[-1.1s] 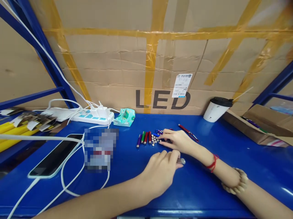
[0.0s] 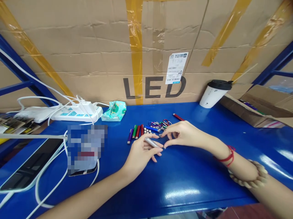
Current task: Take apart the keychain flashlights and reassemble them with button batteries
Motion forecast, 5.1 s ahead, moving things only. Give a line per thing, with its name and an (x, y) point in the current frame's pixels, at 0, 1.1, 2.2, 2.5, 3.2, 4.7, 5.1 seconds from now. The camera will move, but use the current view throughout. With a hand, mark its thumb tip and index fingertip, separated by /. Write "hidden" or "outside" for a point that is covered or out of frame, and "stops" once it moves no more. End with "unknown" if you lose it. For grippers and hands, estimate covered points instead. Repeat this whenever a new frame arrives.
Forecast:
silver flashlight tube: (152, 143) (148, 138) (155, 126) (157, 125) (162, 115) (143, 144) (145, 146)
silver button battery: (164, 148) (158, 143) (164, 147) stops
left hand: (162, 148)/(157, 137) (157, 141)/(154, 132) (164, 148)/(158, 149) (160, 148)/(163, 143) (161, 147)/(162, 162) (157, 136)/(153, 145) (160, 139)/(146, 154)
right hand: (163, 147)/(162, 139) (159, 144)/(153, 139) (163, 131)/(160, 127) (166, 129)/(162, 125) (170, 113)/(166, 119) (170, 125)/(170, 125) (160, 142)/(158, 137)

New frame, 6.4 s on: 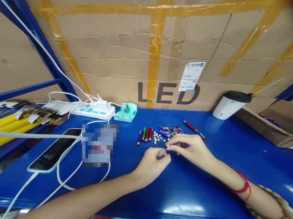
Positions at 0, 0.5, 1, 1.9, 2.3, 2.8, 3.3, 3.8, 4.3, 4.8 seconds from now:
silver flashlight tube: (161, 154) (161, 154) (161, 157) (165, 160) (162, 155) (164, 157) (161, 154) stops
silver button battery: (168, 146) (164, 150) (164, 155) hidden hidden hidden hidden hidden hidden hidden
silver button battery: hidden hidden hidden (169, 139) (169, 139) (168, 139) (170, 139) (164, 151) hidden hidden
left hand: (169, 156)/(160, 162) (169, 155)/(170, 163) (177, 158)/(163, 164) (177, 163)/(164, 163) (175, 151)/(175, 166) (179, 158)/(160, 160) (177, 154)/(169, 160) (175, 155)/(161, 158) (176, 158)/(172, 163) (174, 151)/(173, 165)
right hand: (166, 148)/(166, 148) (167, 152)/(165, 153) (167, 156)/(165, 157) (178, 133)/(180, 136) (171, 139)/(172, 140) (171, 140)/(169, 141) (171, 140)/(170, 141) (168, 153)/(164, 154) (170, 141)/(165, 135) (168, 143)/(163, 138)

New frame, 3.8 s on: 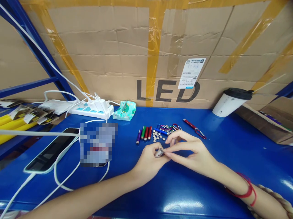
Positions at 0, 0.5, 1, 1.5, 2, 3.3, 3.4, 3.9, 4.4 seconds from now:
silver button battery: (163, 139) (163, 139) (163, 139) (162, 142) (164, 146) (166, 145) (164, 148) (162, 153) hidden
left hand: (175, 154)/(160, 157) (175, 157)/(171, 162) (173, 150)/(172, 164) (174, 157)/(173, 162) (175, 155)/(160, 160) (169, 152)/(162, 162) (169, 153)/(163, 163) (166, 156)/(163, 163) (168, 158)/(157, 163)
right hand: (167, 152)/(163, 153) (169, 139)/(164, 134) (167, 142)/(163, 137) (166, 144)/(163, 143) (166, 146)/(165, 145) (167, 145)/(165, 145) (166, 149)/(162, 148) (164, 154)/(163, 154) (165, 157)/(166, 156)

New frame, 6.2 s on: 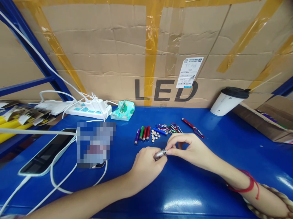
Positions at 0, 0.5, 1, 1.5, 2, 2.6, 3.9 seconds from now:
silver flashlight tube: (159, 155) (160, 159) (160, 158) (163, 147) (161, 149) (163, 150) (166, 151)
small metal flashlight end cap: (165, 151) (166, 158) (164, 158) (167, 145) (167, 148) (167, 149) (170, 151)
left hand: (162, 155)/(156, 163) (160, 158)/(159, 169) (161, 159)/(160, 165) (163, 147)/(165, 154) (164, 147)/(163, 158) (164, 151)/(169, 154) (164, 151)/(168, 154)
right hand: (164, 151)/(165, 152) (162, 157)/(167, 158) (161, 160)/(167, 160) (165, 148)/(167, 149) (167, 148)/(166, 147) (166, 147)/(169, 149) (171, 147)/(171, 151)

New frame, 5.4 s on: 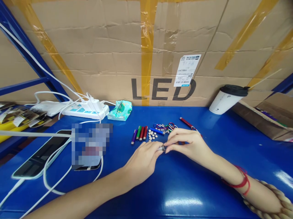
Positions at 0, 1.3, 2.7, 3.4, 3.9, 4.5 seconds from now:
silver flashlight tube: (160, 148) (157, 154) (160, 151) (161, 150) (159, 151) (159, 148)
left hand: (159, 150)/(165, 152) (157, 154)/(159, 161) (158, 151)/(163, 154) (159, 150)/(164, 152) (159, 152)/(165, 150) (158, 148)/(164, 148)
right hand: (165, 149)/(164, 148) (162, 156)/(164, 153) (160, 155)/(165, 155) (162, 151)/(165, 151) (160, 151)/(168, 156) (167, 147)/(165, 148)

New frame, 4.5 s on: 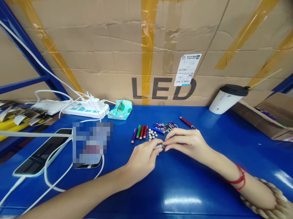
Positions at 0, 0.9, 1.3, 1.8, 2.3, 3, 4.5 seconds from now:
right hand: (166, 146)/(165, 147) (165, 147)/(165, 145) (165, 147)/(166, 144) (164, 148)/(166, 149) (160, 146)/(164, 151) (169, 145)/(167, 149) (161, 148)/(165, 153)

